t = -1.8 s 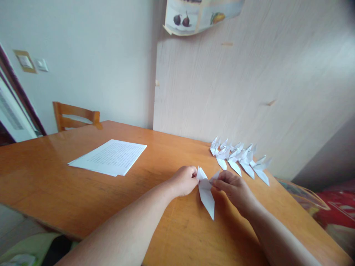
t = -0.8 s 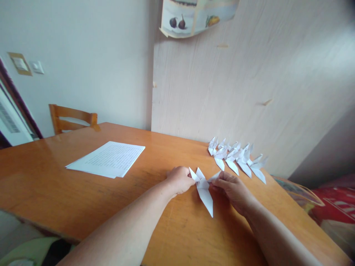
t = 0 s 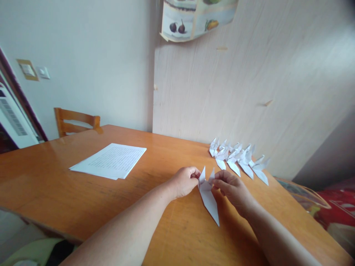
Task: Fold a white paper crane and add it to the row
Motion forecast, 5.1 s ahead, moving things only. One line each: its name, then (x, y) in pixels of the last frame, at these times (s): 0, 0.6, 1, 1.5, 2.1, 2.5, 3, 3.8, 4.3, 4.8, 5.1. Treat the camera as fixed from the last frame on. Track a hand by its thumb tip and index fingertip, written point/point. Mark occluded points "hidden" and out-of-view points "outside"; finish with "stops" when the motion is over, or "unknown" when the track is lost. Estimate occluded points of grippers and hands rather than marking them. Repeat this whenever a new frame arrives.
white paper crane: (206, 191) (207, 191) (207, 191) (208, 192) (206, 185) (205, 187) (203, 185) (197, 188) stops
left hand: (197, 184)/(204, 182) (199, 180)/(204, 179) (202, 180)/(205, 179) (200, 179)/(204, 178) (212, 200)/(205, 183) (198, 187)/(201, 186) (192, 184)/(197, 183) (196, 183)/(199, 182) (192, 186)/(200, 182) (194, 186)/(201, 182) (196, 186)/(202, 183)
right hand: (214, 181)/(215, 182) (218, 178)/(218, 179) (219, 178)/(218, 177) (212, 180)/(214, 185) (219, 170)/(215, 176) (217, 184)/(213, 180) (217, 184)/(212, 184) (209, 194)/(207, 196) (209, 187)/(205, 187) (203, 183)/(201, 184) (202, 182)/(200, 182)

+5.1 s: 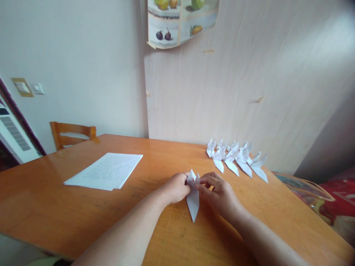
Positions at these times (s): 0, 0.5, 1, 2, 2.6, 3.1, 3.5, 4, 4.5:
left hand: (193, 190)/(199, 186) (190, 191)/(196, 187) (190, 189)/(197, 184) (192, 185)/(193, 178) (199, 186)/(200, 182) (196, 183)/(196, 184) stops
right hand: (199, 185)/(197, 186) (204, 185)/(203, 189) (205, 187)/(199, 188) (206, 186)/(205, 187) (206, 186)/(206, 187) (207, 184)/(207, 185) (202, 185)/(202, 189) stops

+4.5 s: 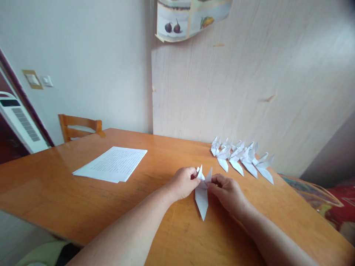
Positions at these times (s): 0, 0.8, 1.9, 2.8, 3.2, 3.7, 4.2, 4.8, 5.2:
white paper crane: (202, 190) (202, 187) (203, 187) (211, 197) (211, 200) (206, 198) (202, 200) (207, 199) (207, 199)
left hand: (200, 181)/(198, 182) (196, 182)/(191, 182) (197, 180)/(193, 181) (205, 180)/(201, 191) (203, 178)/(198, 191) (207, 176)/(207, 182) (208, 179)/(208, 180) (214, 182)/(211, 182) (217, 186)/(212, 185)
right hand: (207, 184)/(207, 187) (208, 183)/(209, 186) (208, 183)/(207, 183) (210, 179)/(210, 180) (210, 180)/(210, 183) (210, 180)/(209, 183) (209, 181)/(209, 183) (216, 176)/(213, 181) (214, 177)/(216, 184)

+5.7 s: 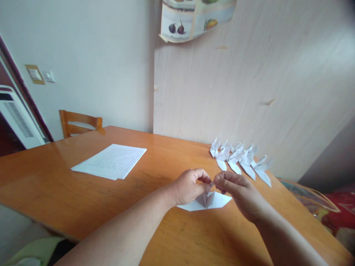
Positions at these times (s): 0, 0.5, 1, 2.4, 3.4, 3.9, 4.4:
white paper crane: (206, 201) (207, 202) (207, 203) (197, 191) (198, 193) (200, 193) (202, 193)
left hand: (214, 188)/(211, 187) (215, 189)/(213, 188) (217, 191)/(216, 187) (199, 178)/(193, 164) (198, 191)/(197, 189) unknown
right hand: (216, 179)/(217, 187) (217, 183)/(220, 189) (217, 188)/(221, 189) (218, 179)/(220, 183) (211, 188)/(211, 183) (207, 186)/(207, 187) (214, 183)/(211, 184)

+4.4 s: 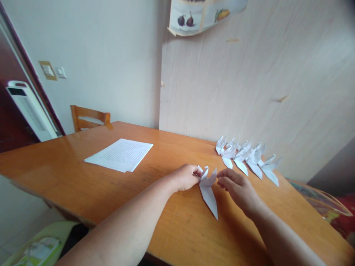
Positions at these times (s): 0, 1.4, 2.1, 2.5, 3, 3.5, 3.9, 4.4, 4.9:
right hand: (220, 179)/(217, 180) (218, 183)/(219, 184) (219, 178)/(219, 178) (213, 179)/(215, 182) (214, 182)/(217, 187) (214, 180)/(219, 186) (214, 181)/(217, 186) (216, 178)/(218, 182) (213, 184)/(212, 185)

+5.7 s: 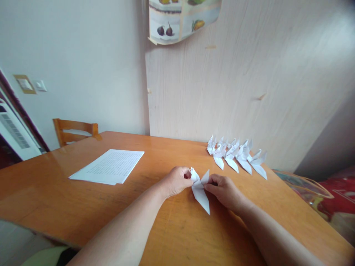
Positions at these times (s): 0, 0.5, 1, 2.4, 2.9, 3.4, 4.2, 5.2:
right hand: (205, 186)/(208, 190) (205, 187)/(206, 189) (203, 181)/(207, 184) (206, 179)/(210, 187) (206, 180)/(210, 187) (207, 180)/(210, 183) (207, 181)/(212, 179) (209, 174)/(211, 179)

